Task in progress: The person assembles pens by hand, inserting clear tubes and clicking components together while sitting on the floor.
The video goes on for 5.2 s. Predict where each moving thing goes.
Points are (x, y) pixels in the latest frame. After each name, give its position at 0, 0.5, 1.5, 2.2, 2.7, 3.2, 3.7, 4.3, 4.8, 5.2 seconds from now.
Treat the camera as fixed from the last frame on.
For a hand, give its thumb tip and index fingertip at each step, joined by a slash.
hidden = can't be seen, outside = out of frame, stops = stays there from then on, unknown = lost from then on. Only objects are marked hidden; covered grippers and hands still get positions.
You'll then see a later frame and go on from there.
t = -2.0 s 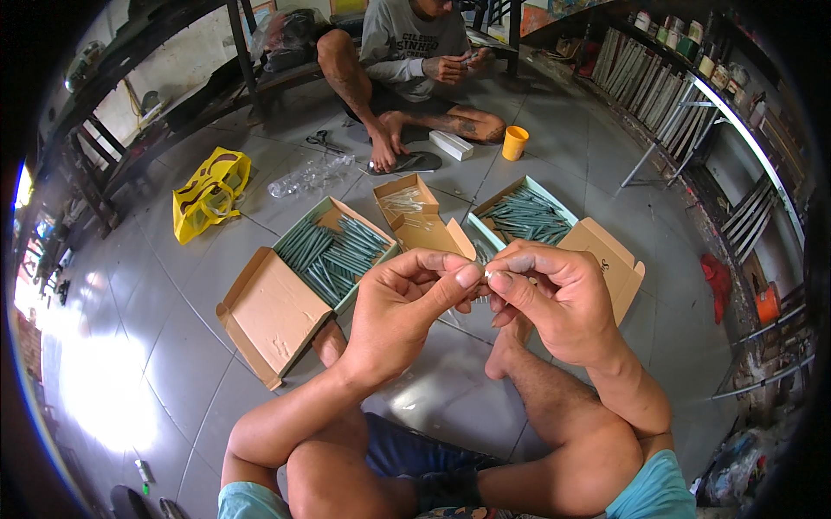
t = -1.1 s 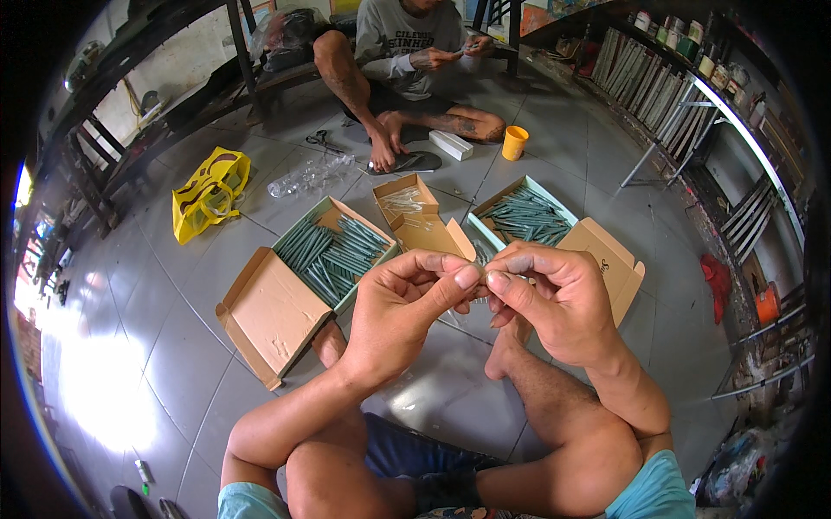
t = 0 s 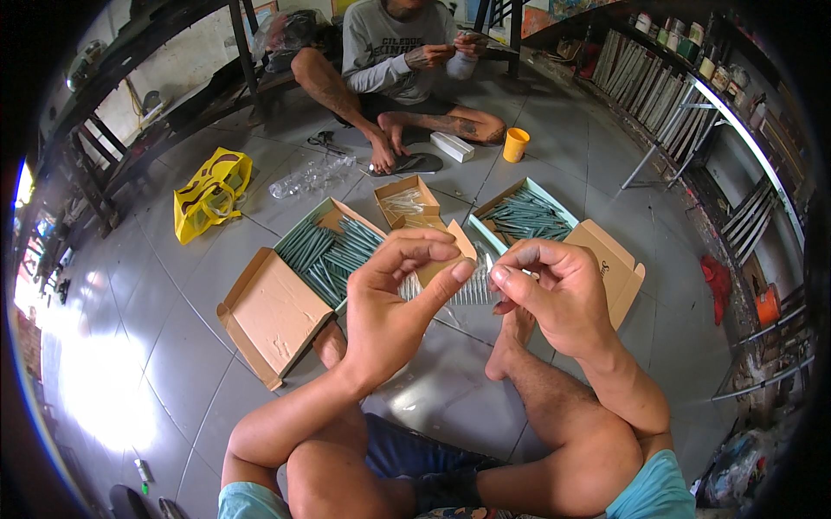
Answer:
small clear plastic sleeve: (491, 270) (483, 264) (479, 267) (463, 265) (454, 249) (461, 249) (447, 254) (432, 242) (440, 238) (433, 221)
left hand: (462, 267)/(456, 252) (472, 283)/(471, 266) (464, 273)/(461, 266) (444, 256)/(455, 260) (437, 248)/(450, 256) (447, 254)/(454, 250) (445, 259)/(451, 256) (440, 252)/(449, 252) (438, 249)/(448, 252) (447, 250)/(448, 244)
right hand: (500, 273)/(492, 273) (495, 271)/(490, 265) (490, 279)/(493, 269) (494, 272)/(496, 268) (498, 266)/(497, 264) (483, 268)/(480, 254) (473, 276)/(478, 265) (491, 260)/(485, 254) (491, 257)/(485, 251) (476, 263)/(475, 251)

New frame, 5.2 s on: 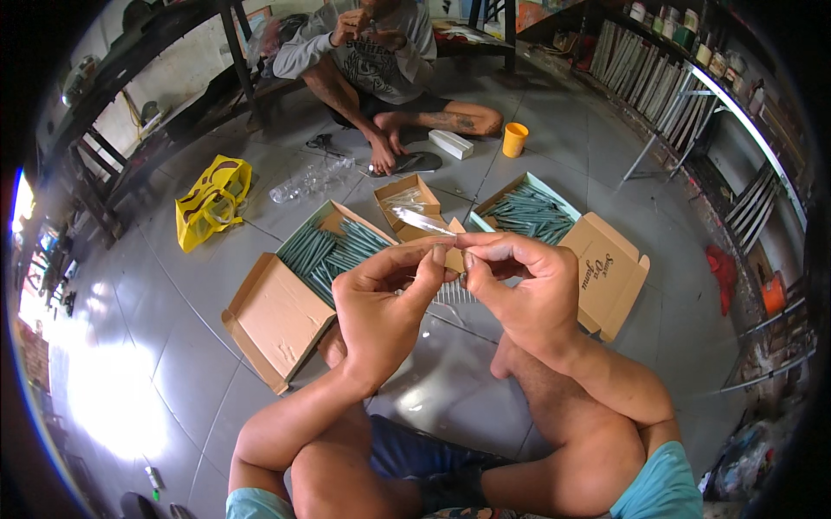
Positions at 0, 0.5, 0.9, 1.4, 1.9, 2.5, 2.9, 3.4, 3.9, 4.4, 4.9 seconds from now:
small clear plastic sleeve: (425, 223) (432, 229) (442, 233) (450, 228) (461, 211) (454, 199) (452, 211) (442, 224) (453, 231) (463, 238) (439, 243)
left hand: (440, 252)/(441, 246) (439, 255)/(442, 246) (432, 246)/(440, 250) (436, 248)/(441, 246) (436, 250)/(438, 231) (430, 245)/(422, 218) (421, 241)/(414, 221) (419, 251)/(406, 228) (423, 248)/(413, 229) (416, 253)/(415, 230) (417, 252)/(416, 230)
right hand: (470, 263)/(468, 251) (469, 270)/(472, 257) (479, 254)/(473, 249) (478, 254)/(473, 247) (479, 248)/(477, 243) (461, 251)/(462, 236) (451, 256)/(455, 239) (440, 265)/(441, 247) (458, 252)/(456, 240) (461, 254)/(459, 244) (454, 267)/(453, 252)

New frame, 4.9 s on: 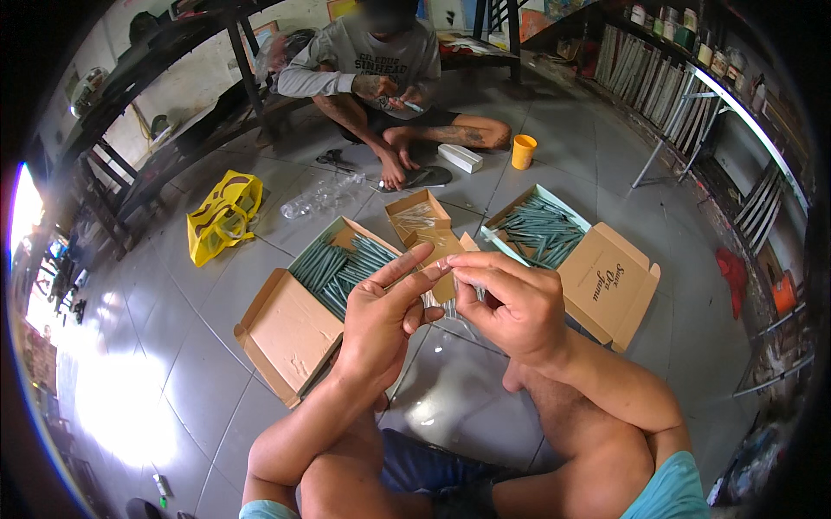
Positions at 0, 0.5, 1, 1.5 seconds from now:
small clear plastic sleeve: (449, 262) (444, 269) (462, 265) (468, 255)
left hand: (428, 271)/(426, 249) (432, 277)/(426, 257) (444, 274)/(436, 253) (437, 271)/(432, 252)
right hand: (465, 285)/(463, 271) (458, 292)/(455, 276) (474, 283)/(475, 269) (486, 274)/(484, 269)

